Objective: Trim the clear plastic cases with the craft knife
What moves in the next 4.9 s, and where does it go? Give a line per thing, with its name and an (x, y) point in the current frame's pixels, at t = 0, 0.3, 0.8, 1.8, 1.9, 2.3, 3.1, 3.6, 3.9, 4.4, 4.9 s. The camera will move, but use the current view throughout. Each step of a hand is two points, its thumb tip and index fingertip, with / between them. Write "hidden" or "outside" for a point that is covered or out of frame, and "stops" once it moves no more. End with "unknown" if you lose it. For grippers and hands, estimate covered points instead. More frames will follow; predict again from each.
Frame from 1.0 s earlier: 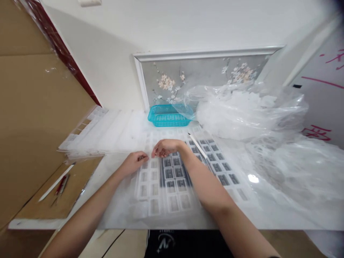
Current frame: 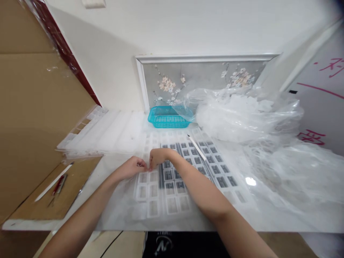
left hand: (149, 169)/(148, 171) (144, 171)/(147, 169) (135, 157)/(135, 157) (137, 160)/(137, 161) (135, 158)/(134, 159) (139, 164)/(130, 161) (144, 184)/(146, 185) (146, 186)/(147, 186) (145, 188)/(144, 187) (145, 202)/(144, 202) (141, 204)/(141, 204)
right hand: (151, 172)/(151, 168) (150, 173)/(152, 166) (150, 174)/(151, 170) (164, 146)/(166, 149) (160, 152)/(160, 156) (154, 174)/(160, 176) (152, 184)/(150, 184) (152, 182)/(153, 183) (164, 156)/(169, 159) (150, 204)/(160, 195) (151, 204)/(154, 199)

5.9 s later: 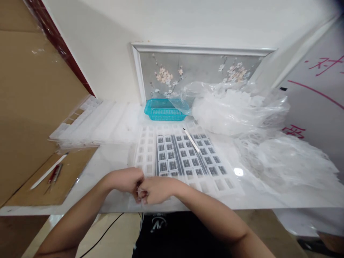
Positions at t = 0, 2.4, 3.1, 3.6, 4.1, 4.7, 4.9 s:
sheet of clear plastic cases: (177, 161) (191, 160) (179, 161) (177, 157) (177, 151) stops
left hand: (142, 202)/(141, 196) (326, 119)/(302, 125) (145, 131)/(144, 124) (148, 126)/(150, 122) (151, 131)/(150, 124) (132, 173)/(133, 166) (128, 175)/(136, 172)
right hand: (147, 201)/(146, 206) (317, 122)/(331, 123) (191, 128)/(192, 126) (197, 120)/(195, 118) (183, 132)/(182, 123) (145, 171)/(141, 167) (146, 172)/(142, 168)

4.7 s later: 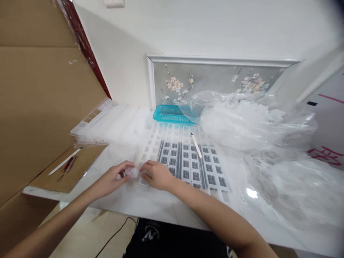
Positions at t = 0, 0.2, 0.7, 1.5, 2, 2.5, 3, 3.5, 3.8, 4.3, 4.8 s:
left hand: (131, 175)/(134, 168) (128, 177)/(135, 174) (128, 183)/(132, 182) (138, 181)/(133, 182) (136, 176)/(132, 181) (132, 176)/(129, 180) (112, 161)/(111, 164) (133, 180)/(131, 184) (135, 181)/(134, 179) (165, 128)/(168, 128) (173, 128)/(172, 130)
right hand: (143, 174)/(140, 170) (145, 176)/(142, 171) (145, 177)/(138, 175) (141, 182)/(138, 176) (142, 182)/(138, 179) (142, 182)/(138, 176) (142, 181)/(140, 180) (143, 174)/(144, 175) (159, 169)/(160, 170) (175, 136)/(173, 138) (175, 132)/(176, 131)

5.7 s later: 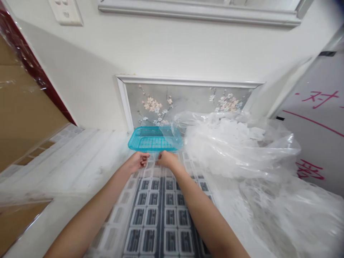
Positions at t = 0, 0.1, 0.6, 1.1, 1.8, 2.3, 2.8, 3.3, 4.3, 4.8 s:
sheet of clear plastic cases: (162, 201) (162, 202) (162, 203) (162, 201) (162, 203) (162, 203) (162, 202) (163, 203) (163, 206) (161, 214)
left hand: (149, 154)/(145, 157) (145, 149)/(139, 153) (154, 161)/(147, 164) (153, 162)/(153, 157) (152, 161)/(150, 165) (152, 168)/(150, 168) (151, 160)/(151, 159) (151, 163)/(153, 162) (150, 161)/(152, 158) (153, 154)/(151, 160)
right hand: (156, 164)/(160, 160) (157, 164)/(160, 159) (155, 160)/(156, 159) (156, 161)/(155, 161) (160, 155)/(159, 160) (154, 167)/(155, 166) (155, 160)/(156, 159) (156, 160)/(156, 162) (171, 146)/(172, 148) (147, 163)/(145, 165)

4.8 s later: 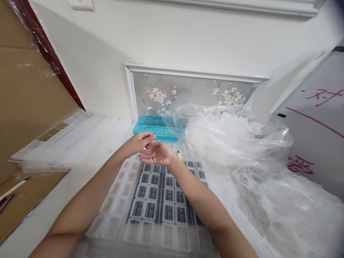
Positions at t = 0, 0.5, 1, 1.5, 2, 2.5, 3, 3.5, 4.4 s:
sheet of clear plastic cases: (162, 184) (162, 184) (162, 187) (161, 188) (161, 190) (160, 192) (159, 194) (159, 194) (159, 199)
left hand: (156, 136)/(154, 142) (146, 129)/(150, 135) (154, 154)/(153, 155) (154, 155)/(149, 157) (152, 162)/(150, 164) (150, 174)/(149, 173) (149, 179)/(146, 178) (144, 186)/(145, 184) (141, 209)/(138, 210)
right hand: (150, 145)/(149, 147) (164, 129)/(167, 137) (266, 168)/(267, 172) (160, 150)/(159, 151) (157, 161)/(158, 163) (154, 169)/(156, 171) (154, 172)/(155, 175) unknown

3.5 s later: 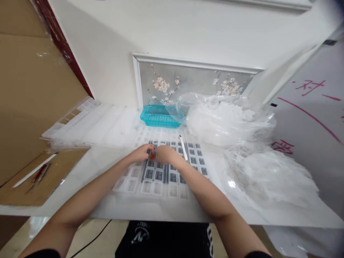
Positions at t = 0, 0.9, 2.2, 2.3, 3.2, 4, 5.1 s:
left hand: (153, 159)/(154, 157) (154, 170)/(151, 172) (147, 196)/(147, 201) (148, 197)/(148, 201) (149, 200)/(147, 199) (180, 200)/(175, 200) (174, 177)/(171, 176)

